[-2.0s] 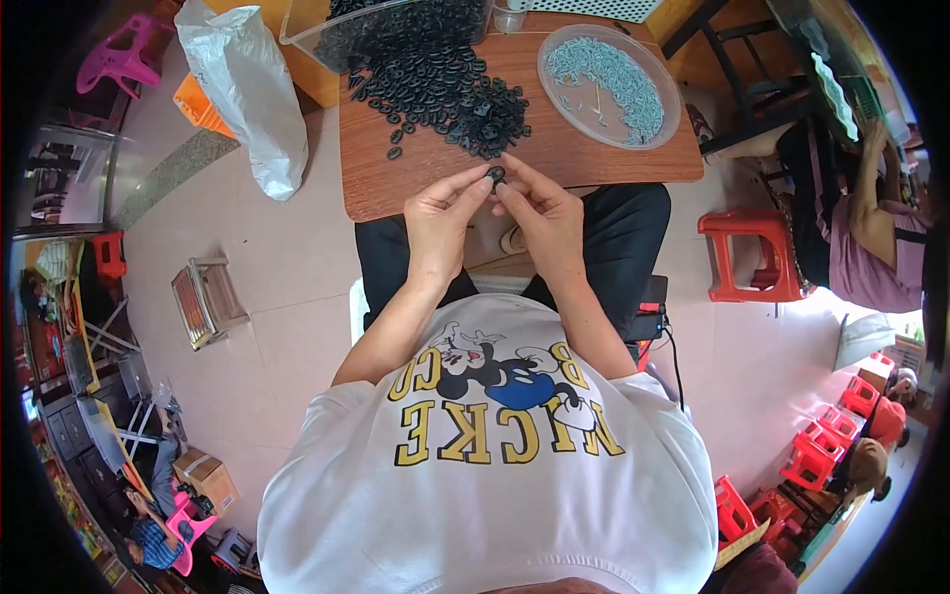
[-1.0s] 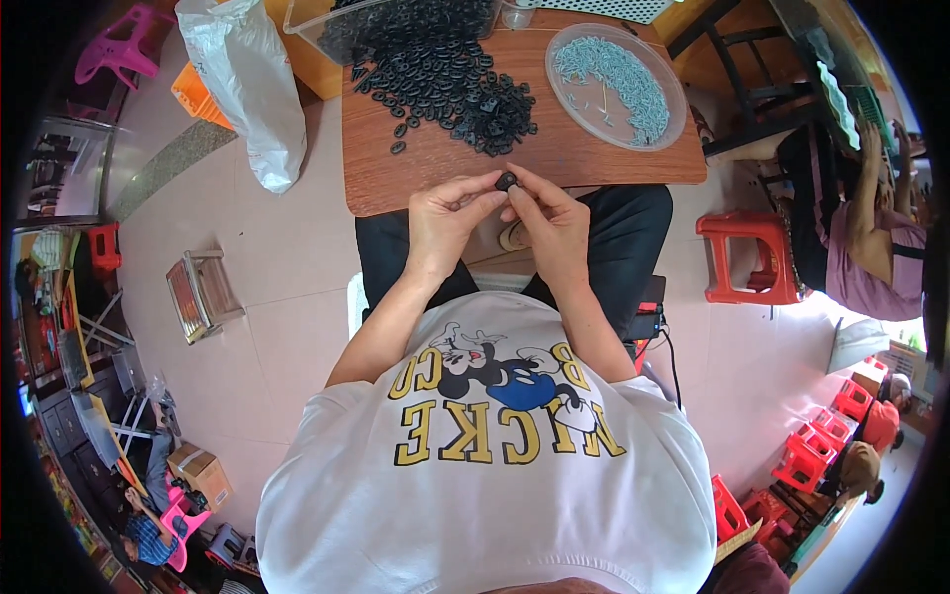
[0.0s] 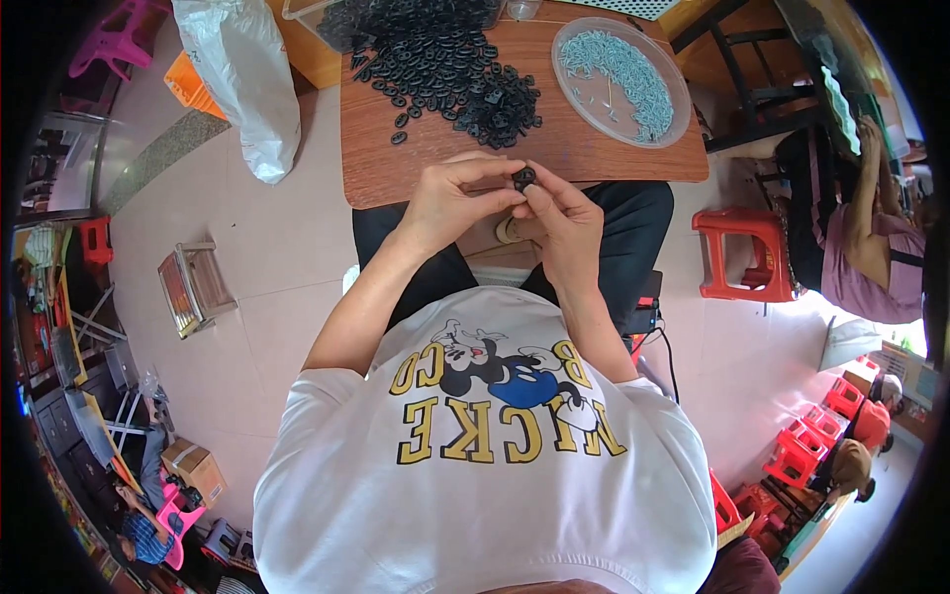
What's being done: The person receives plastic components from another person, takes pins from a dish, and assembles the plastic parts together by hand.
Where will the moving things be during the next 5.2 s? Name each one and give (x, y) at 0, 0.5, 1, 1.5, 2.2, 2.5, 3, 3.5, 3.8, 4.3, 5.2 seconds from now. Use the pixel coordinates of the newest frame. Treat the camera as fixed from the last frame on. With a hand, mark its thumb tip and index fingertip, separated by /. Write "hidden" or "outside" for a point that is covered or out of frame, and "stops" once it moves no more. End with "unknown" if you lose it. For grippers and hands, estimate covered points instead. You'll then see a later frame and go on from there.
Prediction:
left hand: (512, 194)/(520, 166) (505, 193)/(515, 171) (489, 186)/(480, 144) (448, 207)/(446, 188) (445, 167)/(451, 154) (566, 107)/(569, 97) (567, 95)/(568, 90) (577, 90)/(574, 87) (570, 93)/(567, 89) (577, 85)/(574, 86) (566, 83)/(572, 79)
right hand: (532, 189)/(528, 166) (528, 190)/(527, 169) (529, 184)/(518, 172) (550, 95)/(547, 88) (560, 176)/(561, 160) (578, 224)/(572, 216) stops

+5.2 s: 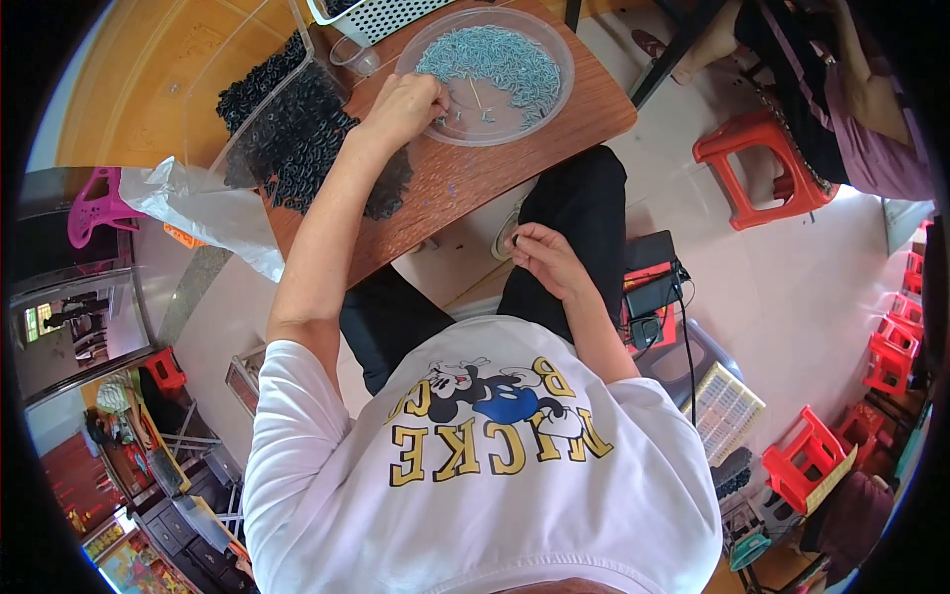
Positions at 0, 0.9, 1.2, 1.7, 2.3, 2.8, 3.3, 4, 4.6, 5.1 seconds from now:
small black plastic base: hidden hidden hidden hidden (381, 218) (404, 212) (384, 248) (382, 259) (387, 261) (387, 252)
small bunch of metal pins: hidden (454, 92) (452, 112) (431, 189) (363, 262) (355, 262) (371, 248) (374, 261) hidden hidden
left hand: (436, 109)/(440, 101) (447, 92)/(455, 88) (444, 111)/(454, 107) (427, 187)/(434, 184) (354, 265)/(354, 259) (348, 265)/(348, 258) (362, 254)/(362, 241) (365, 267)/(363, 255) (374, 266)/(371, 256) (318, 247)/(311, 240)
right hand: (521, 240)/(516, 235) (517, 243)/(509, 236) (501, 208)/(488, 199) (448, 190)/(438, 187) (390, 221)/(388, 211) (404, 217)/(400, 202) (391, 251)/(387, 240) (387, 265)/(389, 255) (390, 268)/(392, 261) (392, 256)/(390, 246)

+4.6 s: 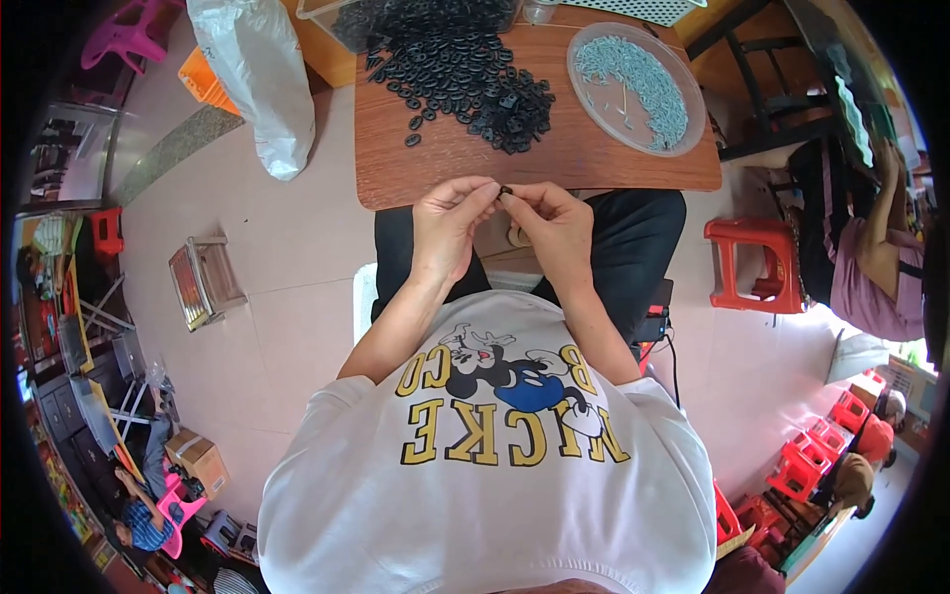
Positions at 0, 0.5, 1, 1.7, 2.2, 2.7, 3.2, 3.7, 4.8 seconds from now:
black oval plastic ring: (413, 140) (415, 138) (422, 151) (477, 172) (484, 179) (487, 191) (491, 201) hidden hidden
left hand: (488, 190)/(488, 179) (411, 144)/(402, 133) (421, 157)/(417, 150) (464, 180)/(468, 166) (472, 186)/(474, 172) (486, 213)/(482, 184) (486, 218)/(484, 194) (458, 192)/(461, 167) (423, 203)/(430, 192)
right hand: (508, 199)/(507, 194) (511, 190)/(510, 180) (495, 194)/(494, 183) (502, 189)/(502, 182) (504, 190)/(502, 179) (496, 208)/(491, 177) (499, 210)/(495, 188) outside (483, 130)/(478, 124)

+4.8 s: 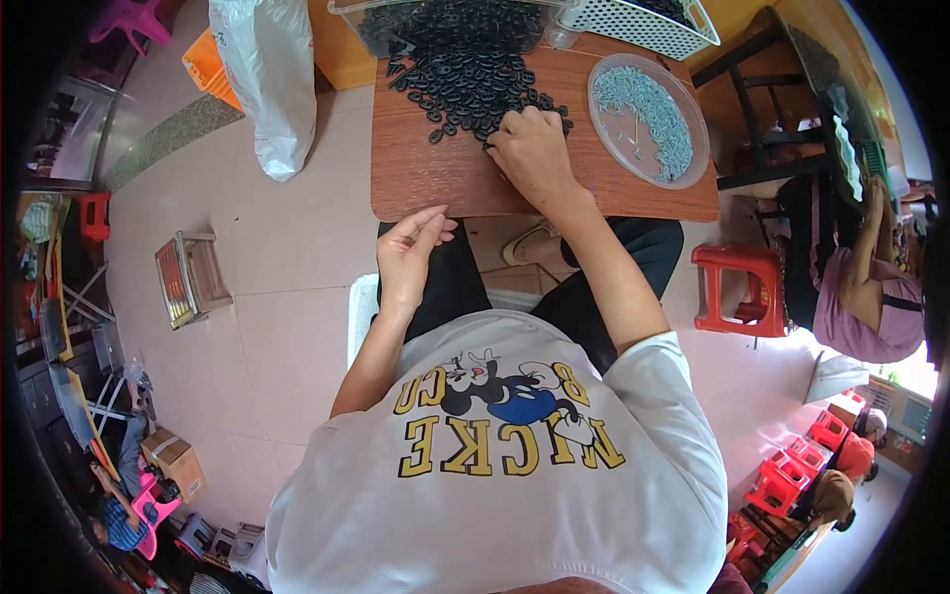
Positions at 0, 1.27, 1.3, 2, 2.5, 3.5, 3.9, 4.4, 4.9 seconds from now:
small black plastic base: hidden (540, 203) (537, 204) (536, 215) (534, 217) (535, 219) (529, 222) (522, 223) (533, 213)
left hand: (438, 218)/(444, 208) (512, 208)/(514, 194) (513, 209)/(514, 194) (520, 220)/(520, 191) (521, 222)/(521, 193) (518, 221)/(521, 205) (515, 224)/(519, 221) (505, 222)/(510, 220) (510, 202)/(517, 208)
right hand: (502, 150)/(498, 144) (546, 209)/(541, 195) (543, 212)/(539, 198) (543, 220)/(540, 210) (541, 224)/(540, 213) (545, 226)/(540, 216) (533, 235)/(533, 220) (531, 232)/(530, 220) (539, 221)/(537, 205)

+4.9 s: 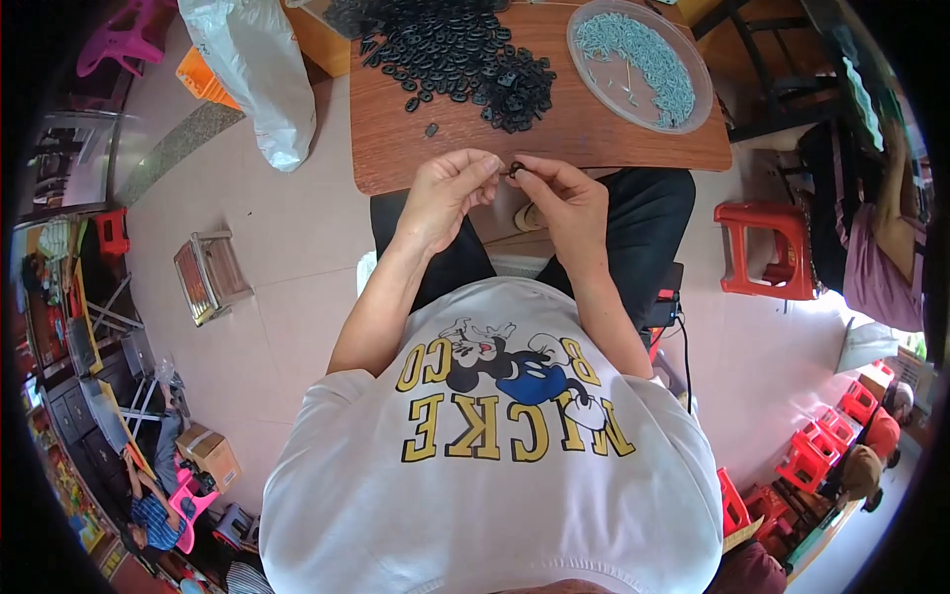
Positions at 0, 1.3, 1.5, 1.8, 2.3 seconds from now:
small black plastic base: (515, 169) (509, 183) (511, 183) (522, 166) (507, 143)
left hand: (489, 159)/(499, 165) (491, 179)/(494, 162) (497, 186)/(496, 161) (427, 129)/(426, 119) (416, 120)/(411, 113)
right hand: (522, 177)/(520, 160) (516, 194)/(517, 180) (515, 194)/(514, 182) (528, 172)/(524, 162) (514, 150)/(511, 139)

